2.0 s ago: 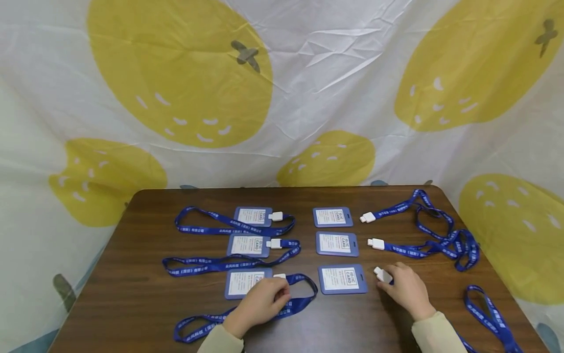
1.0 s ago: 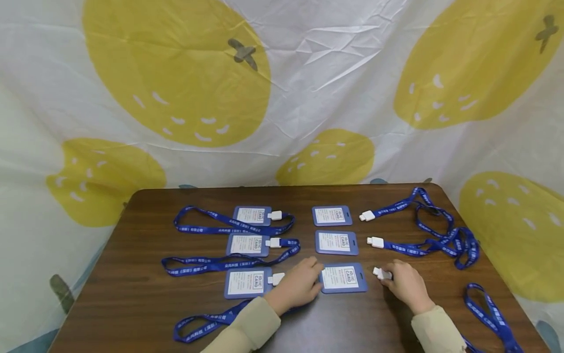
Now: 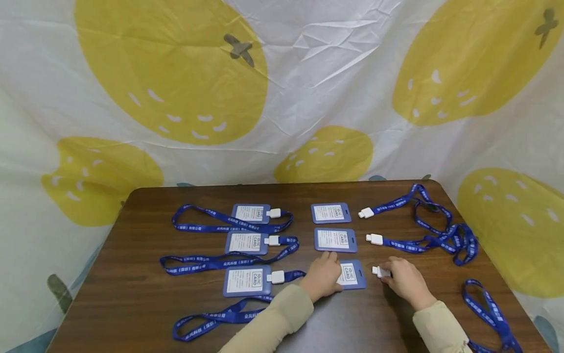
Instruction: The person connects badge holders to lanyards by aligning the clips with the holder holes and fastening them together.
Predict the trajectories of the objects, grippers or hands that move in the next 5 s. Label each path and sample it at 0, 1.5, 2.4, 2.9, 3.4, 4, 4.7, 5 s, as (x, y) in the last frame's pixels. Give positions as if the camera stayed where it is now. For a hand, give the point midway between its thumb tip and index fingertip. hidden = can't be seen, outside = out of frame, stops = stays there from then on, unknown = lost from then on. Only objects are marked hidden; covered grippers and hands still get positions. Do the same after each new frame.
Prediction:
right hand: (370, 267) (361, 266) (358, 266) stops

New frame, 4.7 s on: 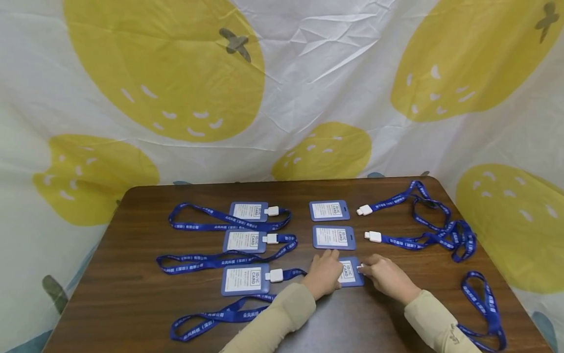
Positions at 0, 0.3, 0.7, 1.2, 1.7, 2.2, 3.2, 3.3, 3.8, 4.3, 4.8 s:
left hand: (330, 275) (330, 275) (329, 276) (332, 265) (328, 253) (322, 252) (319, 238) (319, 235) (322, 227) (320, 235) (322, 236)
right hand: (352, 265) (352, 264) (354, 262) (360, 261) (366, 256) (369, 241) (363, 234) (363, 234) (364, 236) (364, 236) (360, 233)

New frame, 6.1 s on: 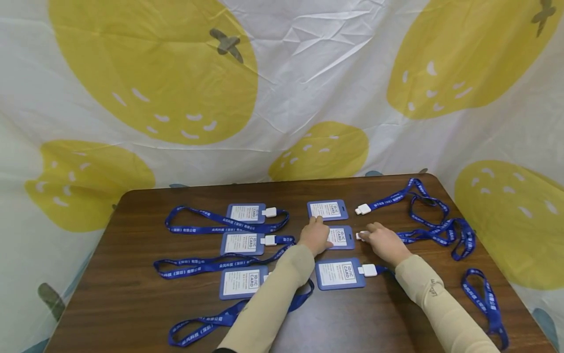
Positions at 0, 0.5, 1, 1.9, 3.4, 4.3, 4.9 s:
left hand: (322, 236) (322, 236) (323, 236) (323, 237) (322, 237) (318, 228) (312, 225)
right hand: (354, 233) (349, 233) (347, 234) (345, 233) (346, 233) (354, 230) (352, 213)

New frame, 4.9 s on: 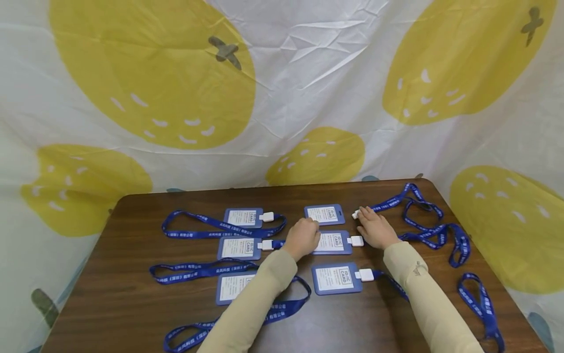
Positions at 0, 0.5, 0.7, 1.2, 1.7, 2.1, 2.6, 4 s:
left hand: (310, 229) (312, 219) stops
right hand: (349, 217) (345, 218) (344, 218) (343, 216) (338, 216) (337, 216) (334, 216) (340, 207)

